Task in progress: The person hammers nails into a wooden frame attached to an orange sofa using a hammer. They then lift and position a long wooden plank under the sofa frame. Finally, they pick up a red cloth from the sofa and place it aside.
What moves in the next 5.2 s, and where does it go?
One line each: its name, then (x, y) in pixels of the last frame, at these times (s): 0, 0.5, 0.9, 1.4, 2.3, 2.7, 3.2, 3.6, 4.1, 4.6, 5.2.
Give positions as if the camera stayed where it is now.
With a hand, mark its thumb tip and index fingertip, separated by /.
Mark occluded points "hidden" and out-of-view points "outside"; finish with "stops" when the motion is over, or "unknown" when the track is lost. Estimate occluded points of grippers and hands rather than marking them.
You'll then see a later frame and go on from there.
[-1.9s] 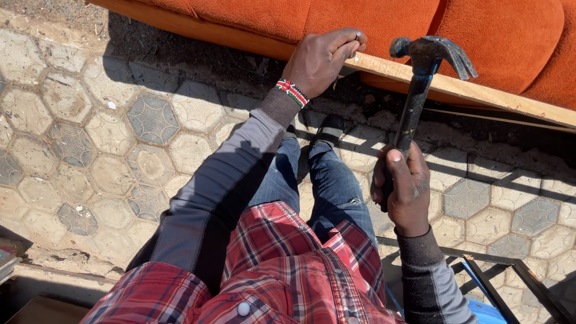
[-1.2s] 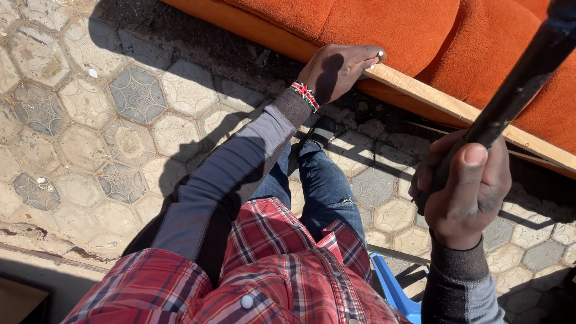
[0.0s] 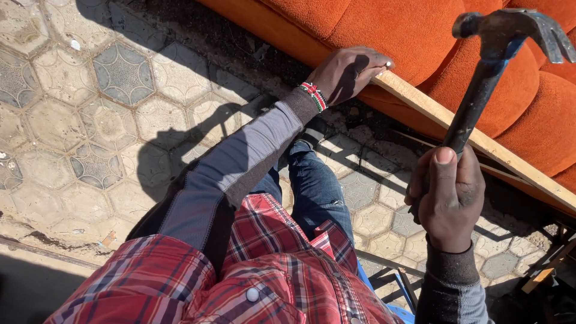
claw hammer: (477, 95) (483, 90) (449, 121) (421, 126) (478, 121) (406, 134) (410, 122) (414, 125) (447, 115) (454, 113) (540, 226)
long wooden plank frame with legs: (481, 142) (501, 159) (484, 145) (490, 157) (491, 162) (488, 166) (487, 163) (484, 161) (485, 160) (494, 169) (474, 152)
metal nail: (387, 65) (391, 79) (391, 79) (391, 79) (391, 79) (382, 86) (383, 84) (385, 86) (382, 86) (372, 88) (372, 88)
left hand: (385, 70)/(393, 65) (383, 93)/(391, 77) (389, 87)/(396, 71) (383, 95)/(391, 75) (386, 98)/(398, 68) (381, 90)/(391, 80) (385, 89)/(392, 80) (388, 90)/(393, 81) (390, 91)/(394, 82) (380, 99)/(386, 79) (379, 98)/(388, 80)
right hand: (448, 146)/(425, 168) (463, 146)/(451, 172) (437, 153)/(429, 188) (414, 162)/(415, 191) (458, 170)/(425, 188) (401, 171)/(398, 191) (406, 159)/(400, 185) (411, 161)/(407, 188) (438, 159)/(417, 186) (444, 162)/(420, 187) (575, 248)/(519, 213)

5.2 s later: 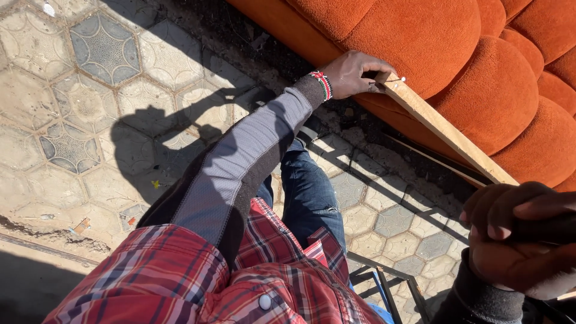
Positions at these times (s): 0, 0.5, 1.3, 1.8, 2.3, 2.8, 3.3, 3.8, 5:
claw hammer: (549, 229) (540, 239) (539, 181) (541, 187) (543, 193) (545, 199) (441, 108) (436, 90) (443, 107)
long wooden plank frame with legs: (472, 153) (480, 156) (463, 150) (471, 157) (470, 153) (464, 145) (486, 163) (430, 115) (430, 124)
left hand: (384, 92)/(395, 74) (388, 90)/(396, 75) (383, 88)/(390, 75) (381, 90)/(388, 77) (383, 91)/(393, 74) (380, 88)/(389, 69) (385, 96)/(395, 71) (395, 100)/(395, 78) (388, 104)/(377, 95)
right hand: outside/(525, 215) (557, 283)/(501, 213) outside/(499, 183) (564, 233)/(498, 200) (574, 307)/(541, 242) outside/(518, 195) (405, 148)/(413, 137) (424, 118)/(439, 127) (447, 139)/(431, 136)

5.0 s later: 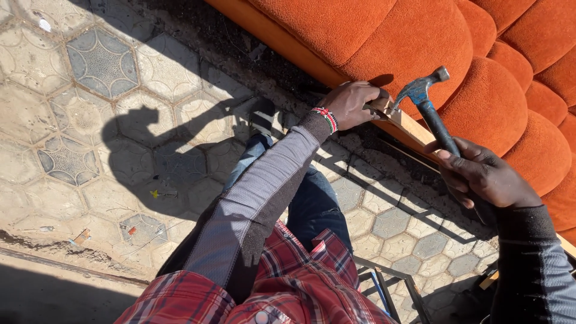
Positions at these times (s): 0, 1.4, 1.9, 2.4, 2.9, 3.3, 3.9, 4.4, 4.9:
claw hammer: (436, 126) (430, 142) (398, 117) (428, 141) (416, 139) (428, 142) (433, 141) (531, 177) (459, 157)
long wooden plank frame with legs: (423, 140) (487, 164) (487, 164) (487, 164) (487, 164) (487, 164) (487, 164) (472, 155) (465, 152)
left hand: (382, 118)/(372, 109) (448, 61)/(435, 87) (425, 49)/(416, 78) (451, 56)/(423, 88) (417, 66)/(433, 43) (430, 54)/(413, 94) (417, 69)/(428, 54) (371, 120)/(395, 99) (376, 111)/(390, 93)
right hand: (440, 157)/(424, 153) (417, 152)/(409, 147) (375, 118)/(366, 139) (428, 154)/(400, 142) (416, 149)/(385, 145) (440, 157)/(402, 147) (443, 167)/(408, 151) (451, 177)/(511, 184) (420, 196)/(402, 203)

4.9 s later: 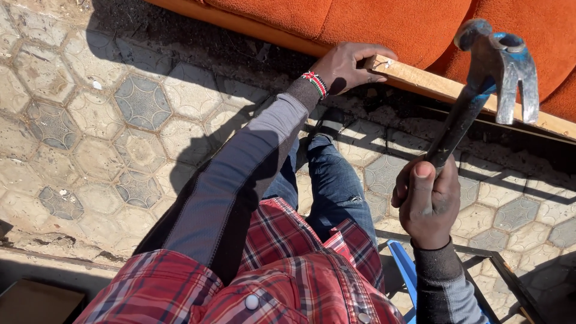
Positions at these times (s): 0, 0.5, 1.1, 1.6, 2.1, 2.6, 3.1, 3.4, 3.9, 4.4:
claw hammer: (466, 110) (526, 199) (397, 104) (409, 100) (391, 98) (418, 92) (423, 90) (398, 97) (411, 94) (437, 79)
left hand: (384, 81)/(395, 58) (379, 79)/(391, 59) (385, 75)/(393, 53) (387, 74)/(394, 57) (381, 77)/(388, 55) (382, 79)/(392, 61) (380, 77)/(388, 56) (379, 77)/(383, 51) (386, 74)/(392, 55) (386, 75)/(393, 55)
right hand: (426, 163)/(416, 173) (503, 222)/(456, 183) (392, 141)/(386, 173) (401, 139)/(391, 170) (387, 137)/(388, 163) (411, 132)/(403, 162) (418, 131)/(407, 164) (395, 135)/(398, 162) (409, 129)/(410, 158) (432, 121)/(422, 153)

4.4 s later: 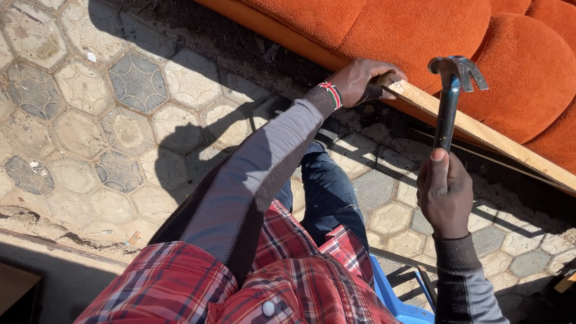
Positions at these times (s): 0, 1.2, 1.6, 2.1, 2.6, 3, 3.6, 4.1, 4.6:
claw hammer: (447, 110) (537, 213) (539, 193) outside (486, 132) (551, 86) (533, 104) (524, 138) (493, 136)
long wooden plank frame with legs: (486, 135) (483, 132) (473, 125) (476, 124) (484, 131) (453, 151) (434, 197) (436, 195) (485, 208)
left hand: (395, 98)/(404, 81) (388, 92)/(402, 75) (395, 95)/(406, 76) (395, 94)/(408, 80) (384, 90)/(394, 73) (320, 104)/(342, 89) (306, 144)/(312, 124) (279, 135)/(299, 116) (309, 121)/(296, 95)
right hand: (439, 149)/(424, 177) (472, 211)/(448, 178) (560, 212)/(491, 183) (502, 178)/(455, 176) (444, 157)/(429, 178) (470, 115)/(485, 116) (463, 121)/(474, 103) (465, 136)/(471, 117) (429, 197)/(461, 194)

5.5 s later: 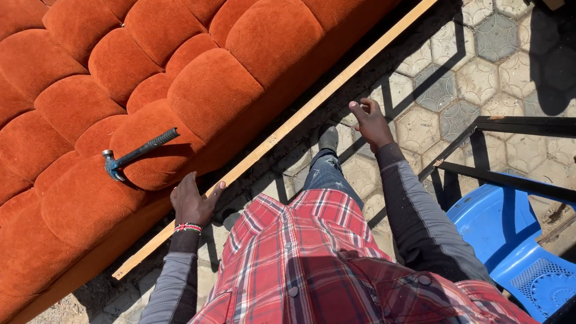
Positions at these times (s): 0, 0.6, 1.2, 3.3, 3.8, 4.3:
long wooden plank frame with legs: (301, 114) (385, 108) (410, 170) (0, 63) (191, 64) (313, 65)
left hand: (223, 180)/(195, 173) (298, 193)/(284, 195) (294, 226)/(286, 249) outside unknown
right hand: (348, 102)/(361, 101) (392, 99)/(398, 111) (467, 54)/(490, 32) unknown

